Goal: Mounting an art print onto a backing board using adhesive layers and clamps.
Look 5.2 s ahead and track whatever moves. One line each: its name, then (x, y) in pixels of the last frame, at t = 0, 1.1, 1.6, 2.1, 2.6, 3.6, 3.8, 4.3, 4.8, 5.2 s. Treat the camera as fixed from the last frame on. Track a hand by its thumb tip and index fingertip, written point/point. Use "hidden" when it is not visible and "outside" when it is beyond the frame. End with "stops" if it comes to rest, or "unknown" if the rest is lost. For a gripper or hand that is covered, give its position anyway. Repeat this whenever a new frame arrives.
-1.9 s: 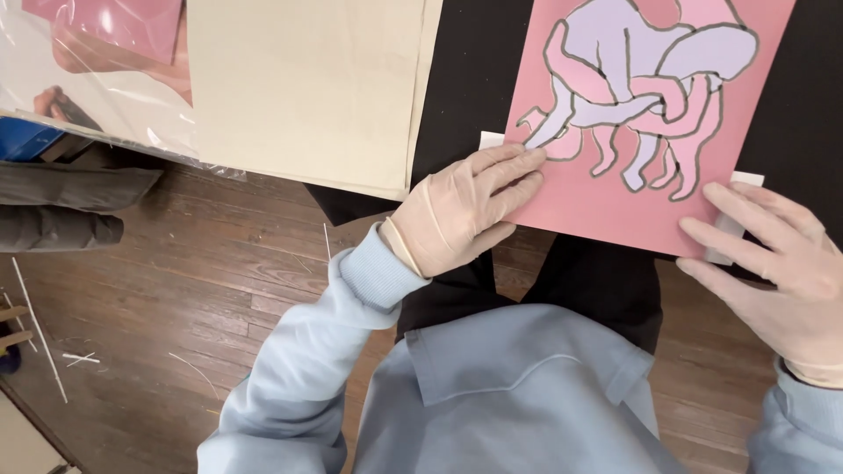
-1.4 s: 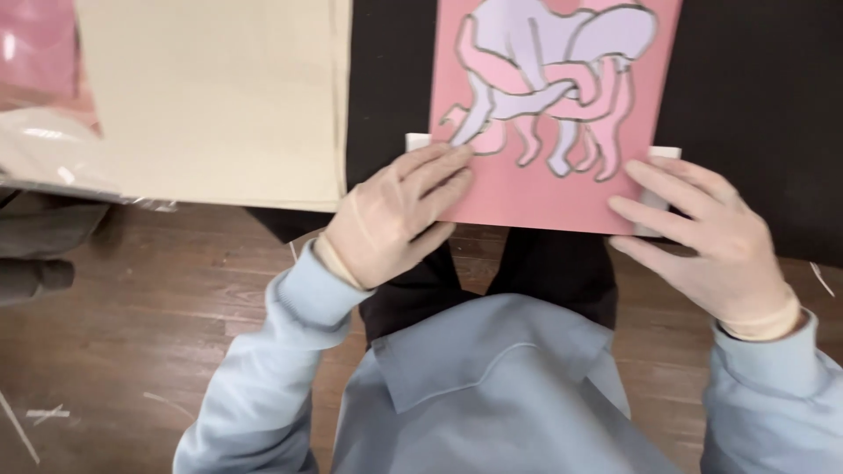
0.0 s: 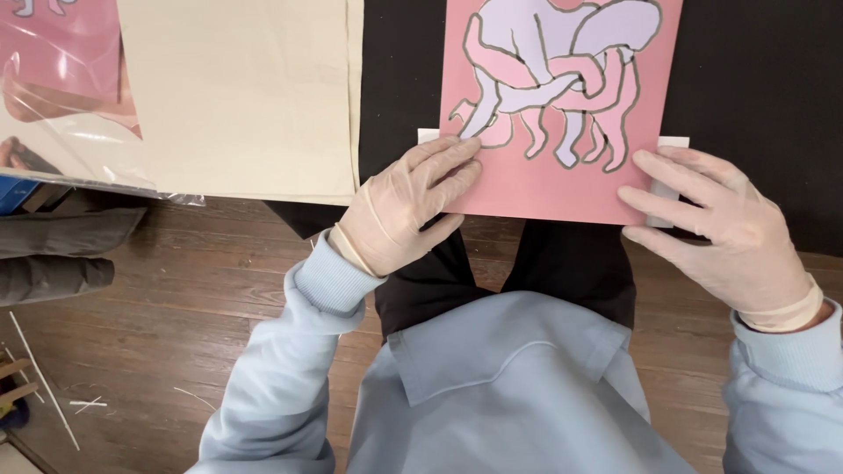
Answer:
white rectangular board strip: hidden hidden hidden hidden hidden (754, 195) (624, 242) (531, 203) (532, 198) (536, 197)
left hand: (454, 216)/(477, 163) (491, 229)/(486, 182) (511, 163)/(519, 139) (517, 174)/(531, 145) (523, 162)/(536, 138) (517, 141)/(557, 123) (500, 140)/(578, 107) (519, 179)/(537, 139) (502, 195)/(539, 136) (500, 197)/(542, 131)
right hand: (634, 229)/(628, 191) (614, 234)/(604, 181) (609, 253)/(605, 191) outside outside (842, 266)/outside (691, 293)/(698, 215) (580, 246)/(575, 183) (584, 248)/(577, 184) (587, 252)/(584, 184)

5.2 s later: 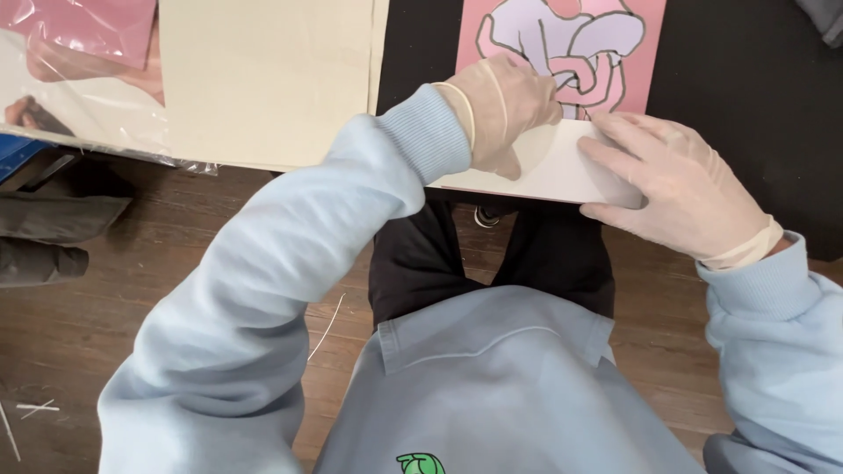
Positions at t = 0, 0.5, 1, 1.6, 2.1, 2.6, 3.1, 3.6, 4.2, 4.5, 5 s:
white rectangular board strip: (543, 161) (543, 162) (548, 163) (547, 161) (546, 161) (548, 161) (527, 174) stops
orange spring clamp: hidden hidden hidden hidden hidden hidden hidden hidden hidden (820, 45) (807, 102)
left hand: (507, 167)/(548, 107) (506, 173)/(551, 110) (505, 166)/(549, 112) (504, 169)/(550, 109) (508, 166)/(545, 110) (509, 167)/(526, 146) (507, 178)/(540, 140) (508, 196)/(523, 158) (504, 201)/(515, 159) (505, 193)/(521, 149) (512, 181)/(535, 151)
right hand: (588, 211)/(588, 144) (593, 212)/(594, 141) (634, 211)/(633, 152) (638, 208)/(633, 152) (606, 192)/(586, 169) (584, 223)/(577, 173) (602, 192)/(581, 167) (588, 221)/(569, 157) outside outside (754, 166)/outside

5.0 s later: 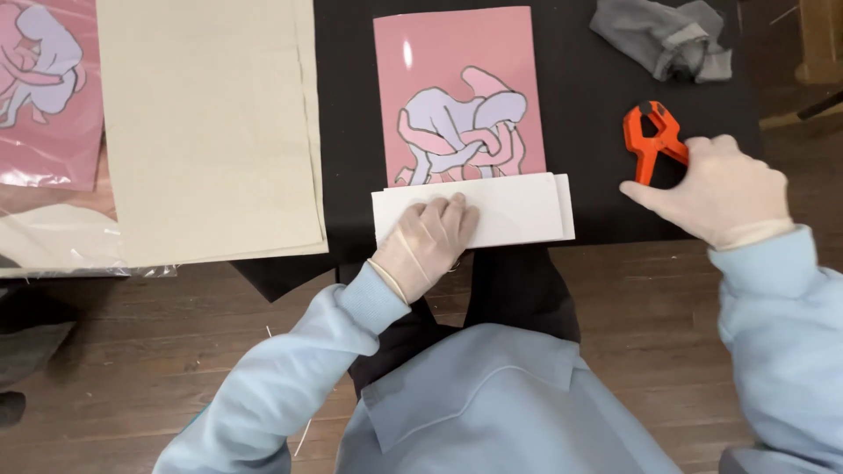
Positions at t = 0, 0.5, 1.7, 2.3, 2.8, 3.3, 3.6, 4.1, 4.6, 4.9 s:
orange spring clamp: (653, 140) (669, 142) (531, 257) (526, 266) stops
orange spring clamp: hidden hidden hidden hidden outside outside outside outside outside (557, 335)
left hand: (452, 229)/(465, 202) (449, 227)/(462, 206) (445, 233)/(457, 205) (440, 233)/(450, 202) (439, 257)/(436, 218) (434, 245)/(435, 211) (437, 248)/(441, 218) (436, 249)/(433, 218) (432, 246)/(436, 227) (427, 256)/(430, 228)
right hand: (632, 189)/(697, 154) (648, 210)/(699, 162) (531, 303)/(518, 284) (565, 278)/(559, 268) outside outside outside outside (494, 25)/outside (552, 407)/(525, 350)

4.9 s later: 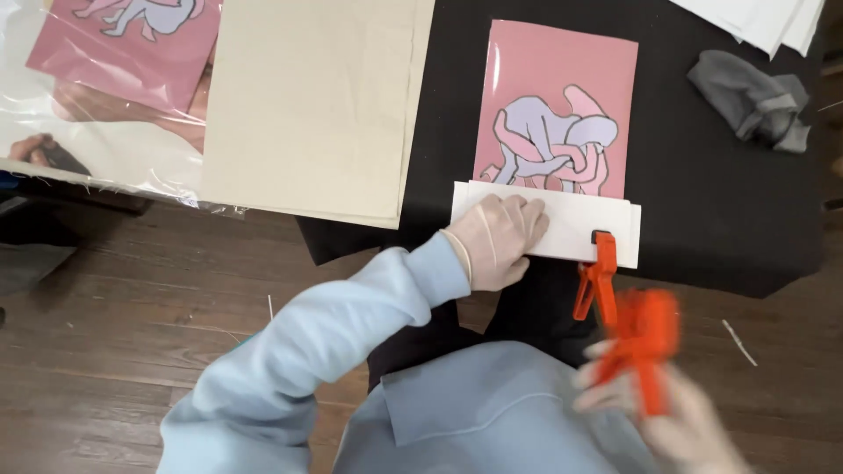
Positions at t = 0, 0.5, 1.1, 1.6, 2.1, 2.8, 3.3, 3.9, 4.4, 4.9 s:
orange spring clamp: (640, 345) (517, 295) (513, 270) (518, 271) (481, 251) stops
left hand: (520, 249)/(529, 222) (499, 228)/(536, 219) (500, 242)/(533, 222) (500, 234)/(539, 208) (519, 233)/(547, 218) (534, 229)/(573, 211) (522, 325)/(548, 281) (529, 264)/(520, 217) (545, 215)/(532, 197) (573, 207)/(544, 181)
right hand: (636, 410)/(599, 355) (508, 337)/(497, 314) (505, 302)/(493, 282) (516, 297)/(496, 277) (533, 331)/(512, 312) (690, 229)/(678, 241) (655, 298)/(639, 280) outside/(830, 84) outside outside

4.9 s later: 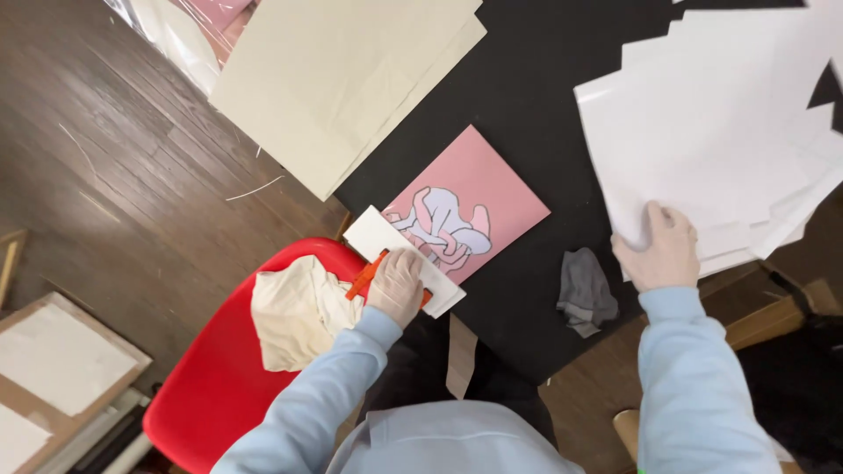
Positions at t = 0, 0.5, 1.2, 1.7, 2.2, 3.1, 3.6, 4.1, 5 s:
glossy white sheet: (692, 138) (689, 153) (504, 156) (508, 152) (500, 157) stops
dark gray cloth: (585, 291) (585, 291) (585, 291) (585, 291) (585, 291) (588, 302) (565, 207) (559, 221) (558, 234)
left hand: (416, 282)/(418, 258) (424, 272)/(413, 237) (446, 267)/(426, 224) (444, 271)/(427, 225) (448, 243)/(433, 219) (499, 224)/(493, 165) (501, 225)/(492, 165) (499, 228)/(489, 169) (497, 234)/(484, 178)
right hand: (616, 241)/(650, 204) (625, 239)/(610, 204) (508, 227)/(510, 176) (488, 210)/(503, 146) (489, 209)/(506, 148) (570, 304)/(583, 279) (541, 209)/(533, 188) (536, 225)/(518, 205) (537, 239)/(521, 215)

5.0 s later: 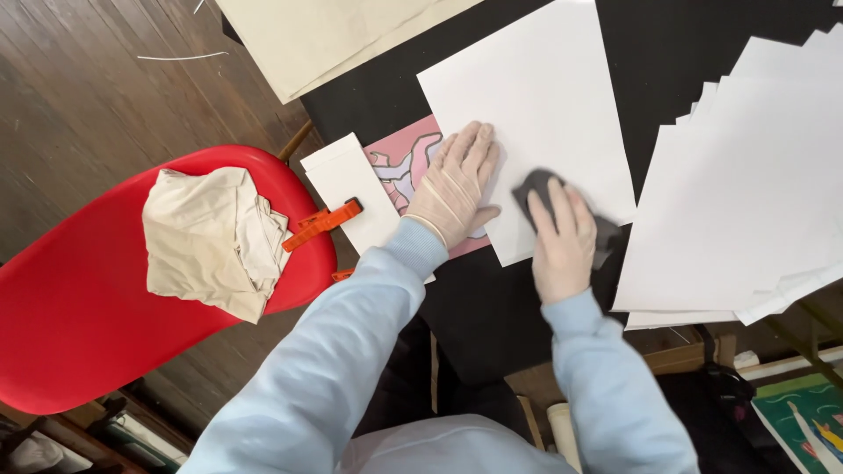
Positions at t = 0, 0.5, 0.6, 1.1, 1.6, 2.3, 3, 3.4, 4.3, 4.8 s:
glossy white sheet: (529, 129) (529, 129) (529, 129) (529, 129) (529, 129) (529, 129) (529, 129) (529, 129) (522, 108) (576, 96)
dark gray cloth: (560, 215) (560, 220) (562, 216) (548, 125) (519, 101) (555, 176) (566, 189) (529, 90) (602, 271) (602, 271)
left hand: (498, 215)/(495, 140) (497, 214)/(492, 138) (497, 215)/(495, 139) (496, 215)/(489, 137) (493, 210)/(485, 130) (496, 208)/(483, 132) (499, 201)/(476, 126) (498, 192)/(473, 116) (496, 187)/(473, 115) (493, 182)/(470, 117)
right hand: (546, 225)/(533, 194) (548, 221)/(544, 199) (542, 215)/(536, 197) (540, 131)/(525, 99) (499, 111)/(484, 82) (541, 185)/(520, 151) (548, 199)/(528, 163) (484, 97)/(469, 54) (562, 165)/(613, 116) (657, 135)/(673, 110)

